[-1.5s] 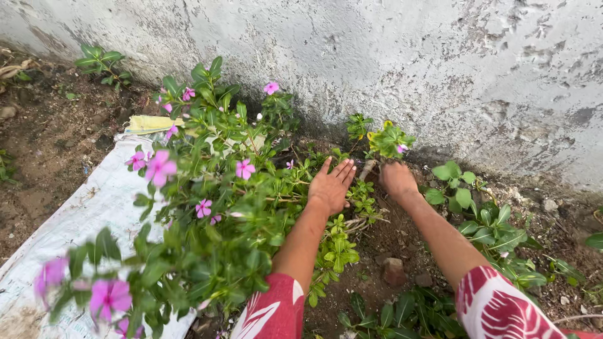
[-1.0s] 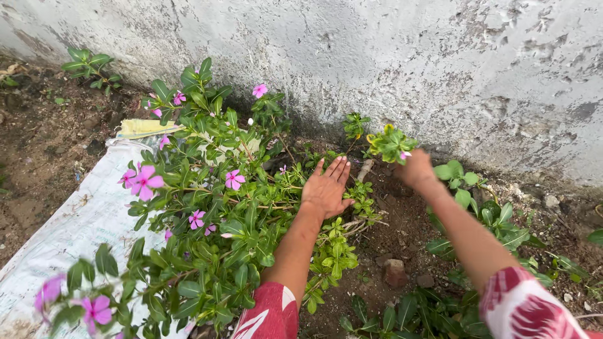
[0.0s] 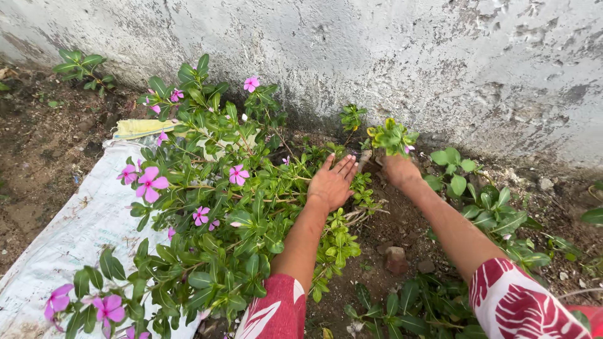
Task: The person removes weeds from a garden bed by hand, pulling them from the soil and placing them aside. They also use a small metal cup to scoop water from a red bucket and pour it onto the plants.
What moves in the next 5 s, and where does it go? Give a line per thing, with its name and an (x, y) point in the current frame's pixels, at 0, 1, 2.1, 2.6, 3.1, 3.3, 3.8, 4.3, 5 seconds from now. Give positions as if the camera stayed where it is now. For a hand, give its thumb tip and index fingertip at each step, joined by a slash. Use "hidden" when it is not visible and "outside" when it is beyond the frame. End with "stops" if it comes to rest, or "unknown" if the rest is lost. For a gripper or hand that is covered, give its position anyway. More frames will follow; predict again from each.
small metal hand trowel: (379, 160) (373, 169) (360, 148) (344, 162) (354, 152) (377, 142) (369, 165) (382, 189) (388, 184)
left hand: (353, 191)/(355, 162) (353, 195)/(328, 196) (360, 194)/(333, 160) (359, 193)/(334, 158) (358, 193)/(333, 157) (357, 192)/(333, 157) (357, 193)/(339, 156) (354, 190)/(369, 172) (369, 201)/(365, 176)
right hand: (384, 166)/(389, 153) (376, 165)/(381, 162) (355, 149)/(362, 159) (343, 163)/(346, 163) (356, 153)/(360, 154) (379, 144)/(385, 141) (379, 171)/(386, 173) (379, 185)/(386, 183) (392, 187)/(401, 190)

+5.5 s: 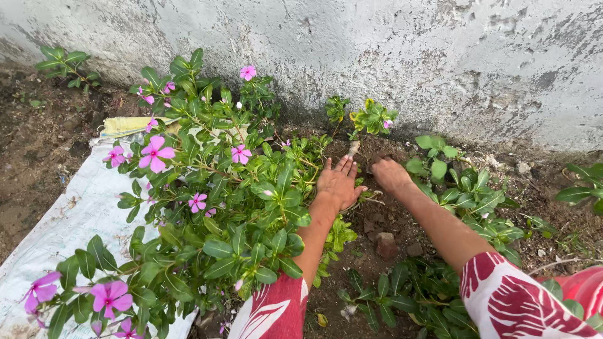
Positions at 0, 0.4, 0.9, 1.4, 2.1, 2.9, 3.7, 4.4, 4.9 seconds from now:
small metal hand trowel: (381, 180) (381, 187) (382, 196) hidden hidden (344, 137) (350, 138) (330, 133) hidden
left hand: (364, 187)/(354, 162) (367, 188)/(354, 162) (366, 189)/(354, 162) (362, 181)/(350, 144) (359, 160)/(332, 130) (325, 146)/(303, 133) (327, 154)/(317, 138) (322, 163)/(306, 164) (322, 163)/(298, 157)
right hand: (379, 173)/(381, 172) (387, 184)/(390, 180) (380, 198)/(390, 195) (385, 145)/(394, 140) (369, 149)/(375, 146) (346, 142)/(352, 146) (350, 140)/(357, 139) (339, 144)/(336, 137) (320, 137)/(324, 133)

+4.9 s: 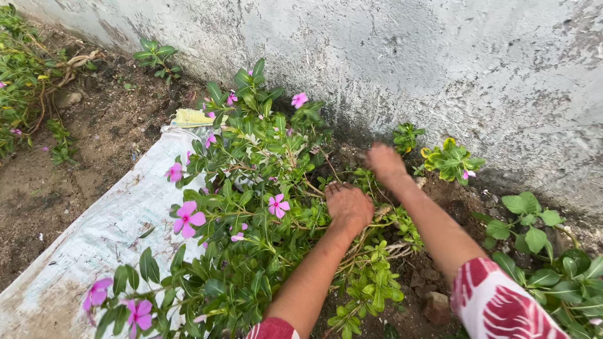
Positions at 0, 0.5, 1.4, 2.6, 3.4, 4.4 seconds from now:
small metal hand trowel: hidden hidden hidden (375, 163) hidden (354, 147)
right hand: (369, 164)/(374, 161) (361, 154)/(368, 155) (373, 179)/(364, 168) (385, 173)/(383, 167) (359, 167)/(369, 164) (358, 152)/(364, 158)

